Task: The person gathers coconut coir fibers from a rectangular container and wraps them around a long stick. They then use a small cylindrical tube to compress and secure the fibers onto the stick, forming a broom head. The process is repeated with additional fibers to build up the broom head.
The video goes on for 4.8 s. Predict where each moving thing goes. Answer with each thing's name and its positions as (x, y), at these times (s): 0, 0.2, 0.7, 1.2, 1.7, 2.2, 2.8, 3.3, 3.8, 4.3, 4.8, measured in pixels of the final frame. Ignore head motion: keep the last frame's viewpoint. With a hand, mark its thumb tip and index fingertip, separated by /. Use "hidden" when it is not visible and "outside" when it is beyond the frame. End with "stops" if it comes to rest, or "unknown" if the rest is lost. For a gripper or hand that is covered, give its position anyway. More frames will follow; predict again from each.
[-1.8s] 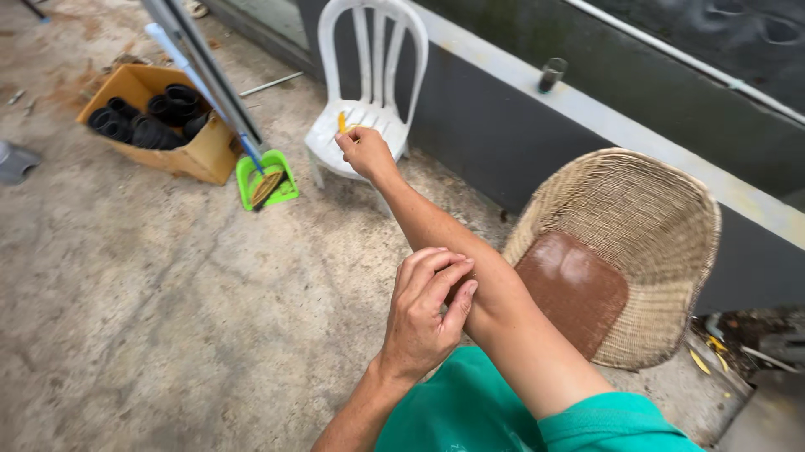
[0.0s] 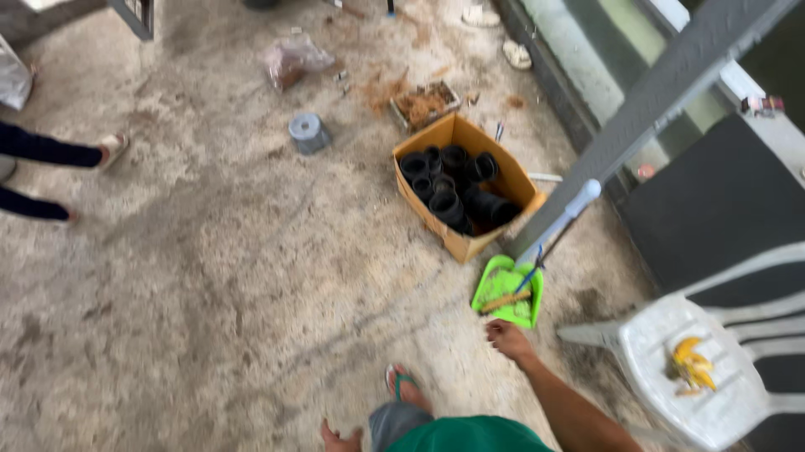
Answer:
cream slipper with black markings: (516, 54) (516, 54) (516, 54) (516, 54) (516, 54) (516, 54) (516, 54) (516, 54) (516, 54) (516, 54) outside
right hand: (482, 323)/(479, 323) (399, 290)/(397, 287) (282, 144)/(281, 124) (304, 67)/(303, 59) (460, 97)/(459, 107) (391, 33)/(388, 43) outside/(487, 11) outside outside/(554, 2) (531, 8)/(528, 10) outside

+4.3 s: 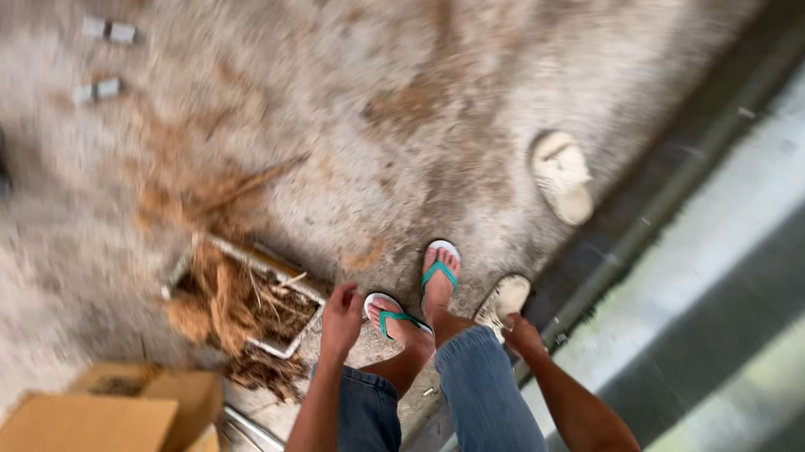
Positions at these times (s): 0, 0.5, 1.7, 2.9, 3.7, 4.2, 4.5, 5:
white rectangular container: (249, 296) (249, 296) (249, 296) (249, 296) (291, 283) (283, 268) stops
light brown coir-wrapped stick: (245, 186) (245, 186) (303, 149) (385, 101) (324, 106) stops
cream slipper with black markings: (502, 306) (582, 233) (492, 165) stops
left hand: (359, 294)/(355, 285) (379, 210)/(373, 206) (397, 293)/(391, 289) (291, 366)/(267, 370) (355, 344)/(347, 351) (343, 329)/(319, 322) (337, 332)/(335, 322) (331, 305)/(329, 304)
right hand: (500, 323)/(506, 308) (562, 245)/(571, 223) (354, 156)/(345, 151) (393, 131)/(394, 120) (382, 287)/(365, 282) (378, 261)/(366, 257) (369, 268)/(355, 265) (313, 300)/(263, 315)

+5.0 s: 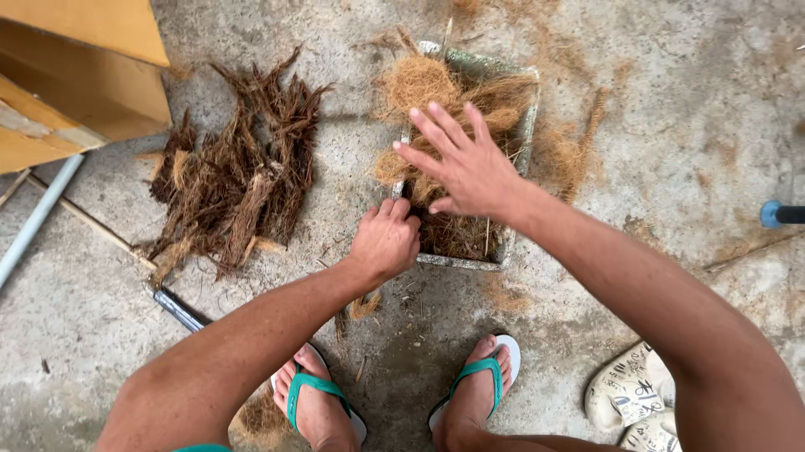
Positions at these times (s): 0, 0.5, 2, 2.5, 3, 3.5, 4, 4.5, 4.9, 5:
bunch of golden coir fibers: (434, 107) (478, 113) (576, 98) (570, 101) (492, 118) (481, 99) stops
dark brown fiber-wrapped stick: hidden (421, 116) (316, 156) (179, 140) (148, 89) (293, 149) (254, 181) (162, 162) (316, 214) (328, 225)
left hand: (411, 236)/(405, 232) (402, 225)/(401, 217) (303, 172)/(296, 167) (173, 166)/(166, 160) (133, 132)/(150, 113) (263, 202)/(274, 144) (246, 223)/(245, 181) (158, 201)/(154, 160) (306, 241)/(303, 214) (317, 249)/(314, 227)
right hand: (431, 213)/(400, 145) (490, 150)/(501, 146) (619, 102)/(637, 100) (601, 113)/(620, 116) (525, 164)/(527, 108) (436, 102)/(471, 4) (508, 120)/(507, 90) (589, 91)/(597, 74) (398, 224)/(394, 193) (378, 242)/(368, 215)

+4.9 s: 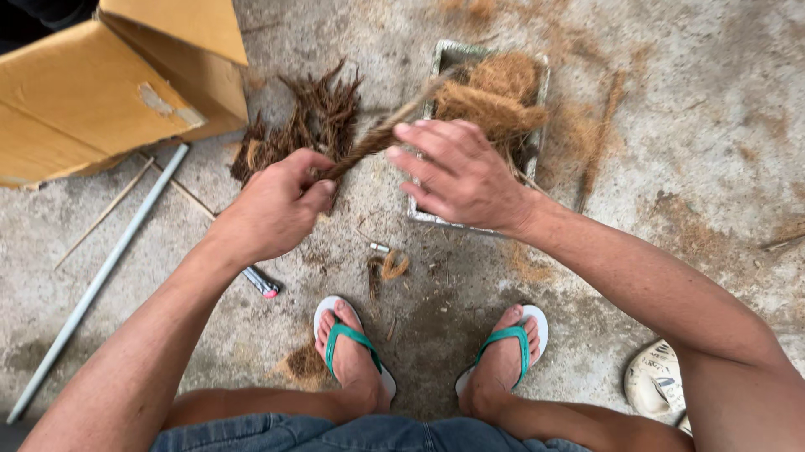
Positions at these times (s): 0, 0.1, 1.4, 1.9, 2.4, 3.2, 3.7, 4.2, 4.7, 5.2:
dark brown fiber-wrapped stick: (337, 169) (346, 178) (379, 148) (390, 158) (401, 179) (402, 139) (372, 97) (396, 68) (402, 67) (404, 91)
left hand: (327, 187)/(327, 171) (336, 193)/(335, 181) (389, 162)/(380, 168) (398, 176)/(388, 175) (401, 199)/(393, 193) (379, 199)/(385, 194) (369, 120)/(361, 111) (407, 81)/(388, 81) (399, 102)/(398, 84) (421, 114)/(401, 99)
right hand: (406, 181)/(398, 148) (388, 194)/(376, 163) (408, 179)/(397, 152) (402, 162)/(394, 126) (412, 140)/(406, 109) (456, 93)/(450, 50) (625, 50)/(621, 49) (629, 45)/(625, 44) outside outside

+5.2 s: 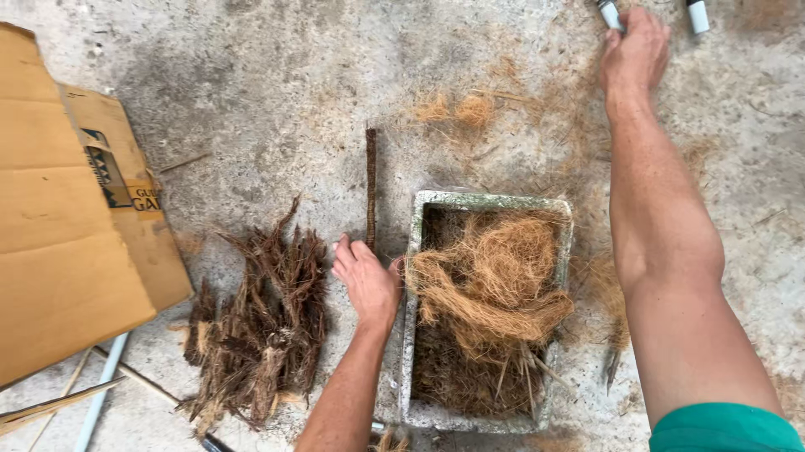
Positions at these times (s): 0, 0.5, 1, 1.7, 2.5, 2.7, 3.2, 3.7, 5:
dark brown fiber-wrapped stick: (371, 239) (367, 230) (316, 215) outside outside outside outside outside outside
small gray tube with black bands: (610, 13) (641, 17) (640, 267) outside outside hidden outside outside outside
left hand: (395, 260)/(368, 251) (381, 264)/(364, 243) (358, 235)/(345, 229) outside outside outside outside outside outside
right hand: (616, 30)/(619, 14) (653, 18)/(653, 4) (690, 314)/(662, 287) outside unknown

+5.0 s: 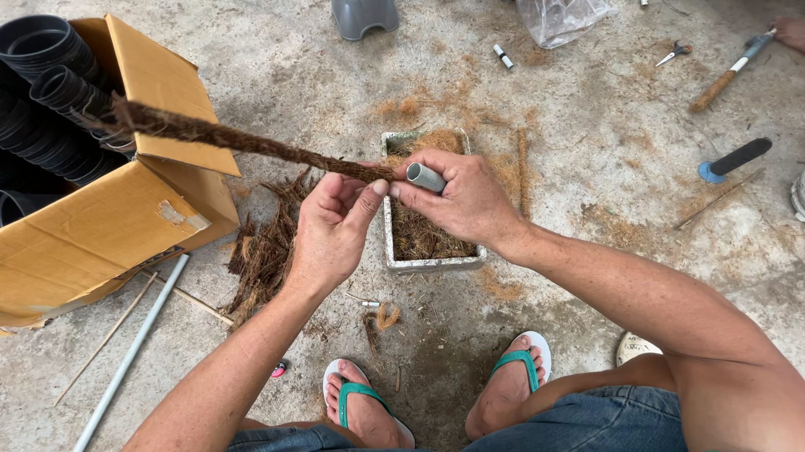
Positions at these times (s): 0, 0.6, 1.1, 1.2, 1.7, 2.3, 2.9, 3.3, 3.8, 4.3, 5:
dark brown fiber-wrapped stick: (321, 162) (340, 138) (380, 130) (381, 131) (392, 140) (393, 152) (465, 180) (461, 180) (412, 266) (354, 149) (419, 258)
small gray tube with black bands: (428, 178) (440, 170) (440, 177) (442, 178) (430, 192) (431, 205) (450, 142) (467, 133) (461, 195) (450, 196) (493, 150)
left hand: (377, 187)/(374, 184) (371, 185)/(369, 174) (373, 181)/(376, 164) (369, 179)/(379, 172) (376, 189)/(375, 182) (374, 197)/(371, 185) (413, 217)/(428, 220) (409, 218)/(423, 210) (391, 264)/(398, 264) (334, 172)/(340, 177) (402, 263)/(404, 270)
right hand: (395, 193)/(400, 181) (408, 191)/(410, 198) (408, 194)/(420, 198) (411, 195)/(423, 200) (405, 211)/(418, 213) (408, 222)/(418, 218) (422, 161)/(427, 171) (432, 151)/(433, 156) (444, 224)/(451, 226) (435, 212)/(448, 215) (459, 169)/(458, 174)

